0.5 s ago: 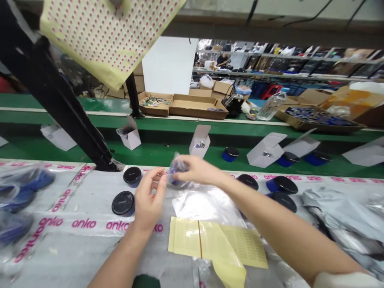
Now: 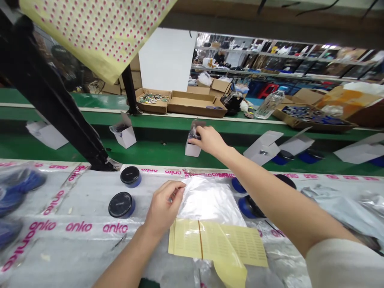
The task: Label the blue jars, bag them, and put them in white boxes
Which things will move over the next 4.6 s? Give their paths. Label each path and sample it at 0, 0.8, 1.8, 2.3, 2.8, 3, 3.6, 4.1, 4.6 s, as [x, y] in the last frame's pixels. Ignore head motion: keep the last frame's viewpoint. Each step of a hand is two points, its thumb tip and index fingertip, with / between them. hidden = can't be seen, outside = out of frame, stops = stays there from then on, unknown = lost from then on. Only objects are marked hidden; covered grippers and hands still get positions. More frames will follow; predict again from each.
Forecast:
blue jar in clear bag: [196, 131] [193, 138] [186, 145] stops
blue jar with black lid: [233, 153] [233, 153] [198, 193] [196, 203] [198, 199] [195, 198] stops
yellow label sheet: [216, 243] [216, 243] [216, 243] [216, 243] [216, 243] [216, 243] [226, 252] [219, 253] [217, 253]
left hand: [181, 189]/[187, 188] [184, 190]/[184, 188] [176, 190]/[181, 179] [175, 189]/[180, 179] [179, 189]/[182, 183] [180, 189]/[184, 183] [218, 244]/[238, 230] [218, 235]/[222, 238] [216, 232]/[221, 236]
right hand: [190, 140]/[194, 135] [194, 141]/[194, 137] [198, 206]/[186, 182] [195, 220]/[181, 194] [199, 210]/[189, 185] [203, 211]/[186, 185] [233, 253]/[227, 249] [226, 242]/[223, 241] [229, 250]/[221, 247]

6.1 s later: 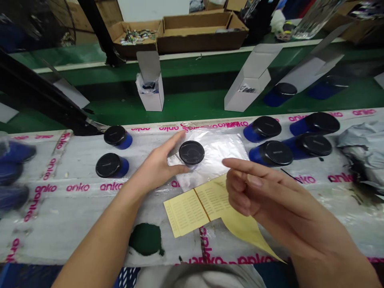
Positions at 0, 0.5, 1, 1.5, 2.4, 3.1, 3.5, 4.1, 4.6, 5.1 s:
blue jar with black lid: [191, 153] [190, 165] [191, 165] [192, 164] [194, 165] [193, 166] [192, 158] [204, 132] [175, 140] [158, 133]
left hand: [189, 167]/[186, 130] [186, 172]/[197, 151] [190, 172]/[197, 151] [186, 173]/[197, 151] [188, 167]/[199, 149] [190, 166]/[198, 151] [172, 144]/[177, 135] [176, 160]/[175, 160] [179, 155]/[174, 136] [177, 167]/[180, 149]
right hand: [243, 174]/[225, 163] [216, 180]/[197, 172] [210, 176]/[194, 170] [209, 176]/[194, 171] [209, 177]/[195, 165] [197, 163]/[202, 158] [209, 151]/[202, 137] [197, 144]/[198, 116] [172, 138]/[173, 128] [162, 141]/[149, 125]

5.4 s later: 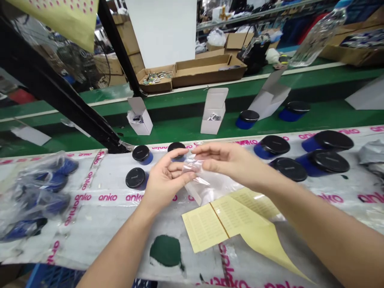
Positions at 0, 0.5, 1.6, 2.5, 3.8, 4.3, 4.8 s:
clear plastic bag: [207, 181] [212, 183] [216, 195] [206, 179] [180, 153] [182, 153] [175, 145]
left hand: [197, 174]/[188, 152] [204, 181]/[204, 179] [198, 168]/[200, 173] [201, 170]/[198, 171] [169, 161]/[174, 151] [177, 155]/[178, 153] [166, 143]/[167, 139]
right hand: [195, 159]/[191, 155] [205, 168]/[205, 169] [207, 167]/[204, 171] [211, 160]/[215, 163] [179, 163]/[170, 147] [181, 141]/[181, 146] [176, 153]/[177, 147]

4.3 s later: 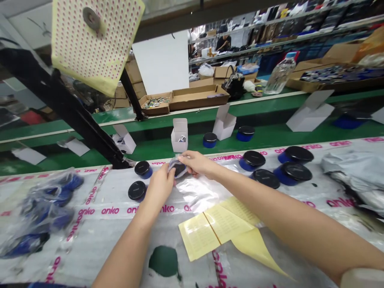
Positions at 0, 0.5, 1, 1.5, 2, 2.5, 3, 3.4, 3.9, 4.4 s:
blue jar with black lid: [178, 168] [172, 162] [170, 135] [173, 138] [166, 142] stops
blue jar with black lid: [210, 140] [210, 140] [210, 140] [210, 140] [197, 139] [200, 174] [201, 181] stops
yellow label sheet: [221, 225] [221, 225] [221, 225] [221, 225] [221, 225] [221, 225] [232, 226] [227, 227] [224, 230] [224, 231]
clear plastic bag: [178, 167] [172, 160] [167, 134] [170, 138] [164, 141] stops
left hand: [174, 169]/[175, 167] [165, 159]/[166, 155] [182, 172]/[186, 173] [186, 179]/[189, 176] [186, 179]/[186, 172] [179, 170]/[181, 173] [225, 216]/[240, 199] [223, 212]/[229, 209] [224, 212]/[227, 206] [228, 221]/[234, 212]
right hand: [177, 157]/[177, 161] [173, 168]/[174, 162] [168, 140]/[171, 132] [169, 150]/[167, 141] [194, 145]/[195, 138] [199, 180]/[188, 166] [234, 215]/[229, 210] [235, 217]/[226, 213] [240, 227]/[224, 218] [238, 223]/[233, 225]

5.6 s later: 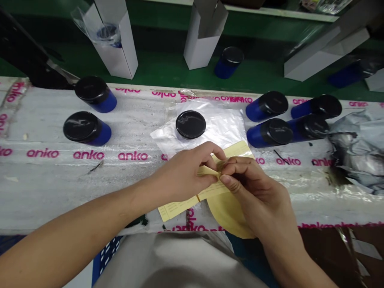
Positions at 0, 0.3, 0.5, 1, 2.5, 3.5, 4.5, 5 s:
blue jar with black lid: [191, 126] [191, 126] [191, 126] [191, 129] [190, 133] [195, 132] [183, 131] [178, 80]
yellow label sheet: [209, 186] [208, 186] [209, 184] [199, 182] stops
left hand: [217, 178]/[224, 163] [214, 177]/[223, 160] [209, 174]/[222, 161] [192, 146]/[193, 94] [191, 144]/[200, 105] [192, 138]/[197, 103] [178, 108]/[174, 96] [162, 133]/[160, 131]
right hand: [223, 173]/[222, 177] [237, 168]/[236, 171] [262, 150]/[260, 148] [195, 144]/[212, 95] [218, 141]/[198, 138] [218, 145]/[195, 134] [190, 116]/[183, 111] [164, 101]/[151, 58]

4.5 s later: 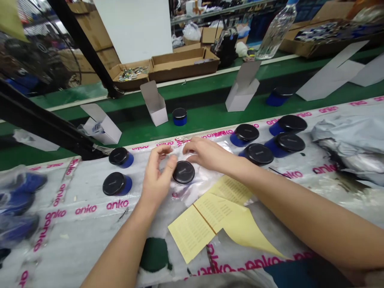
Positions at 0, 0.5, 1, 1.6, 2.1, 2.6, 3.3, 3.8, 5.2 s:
blue jar with black lid: [184, 172] [172, 142] [153, 147] [153, 147] [153, 147] [153, 147] [147, 145] [158, 151] [122, 114]
clear plastic bag: hidden [186, 179] [192, 181] [190, 173] [183, 172] [163, 147] [148, 141] [158, 150] [121, 115]
left hand: [176, 157]/[172, 150] [170, 174]/[168, 173] [171, 168]/[173, 173] [172, 162]/[165, 160] [150, 149]/[143, 167] [142, 147]/[144, 146] [146, 153]/[144, 141] [151, 152]/[156, 150] [176, 165]/[181, 166]
right hand: [188, 157]/[182, 154] [166, 156]/[154, 135] [166, 165]/[160, 156] [177, 153]/[175, 156] [165, 145]/[174, 148] [156, 137]/[158, 136] [147, 142]/[151, 136] [151, 140]/[155, 139] [134, 127]/[121, 115]

